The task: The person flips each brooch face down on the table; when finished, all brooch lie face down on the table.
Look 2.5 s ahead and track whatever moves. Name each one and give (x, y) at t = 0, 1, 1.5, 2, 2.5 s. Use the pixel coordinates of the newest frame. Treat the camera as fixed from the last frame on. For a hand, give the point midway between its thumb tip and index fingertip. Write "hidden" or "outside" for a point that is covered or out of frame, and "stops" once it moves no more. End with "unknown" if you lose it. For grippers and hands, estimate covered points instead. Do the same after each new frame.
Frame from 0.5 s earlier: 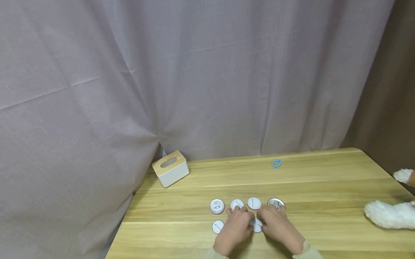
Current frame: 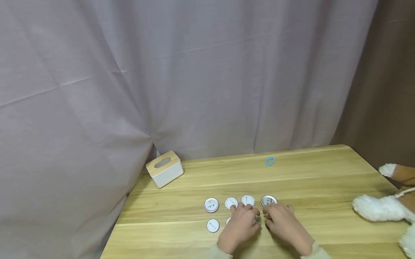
right hand: (271, 218) (278, 227) (278, 222) stops

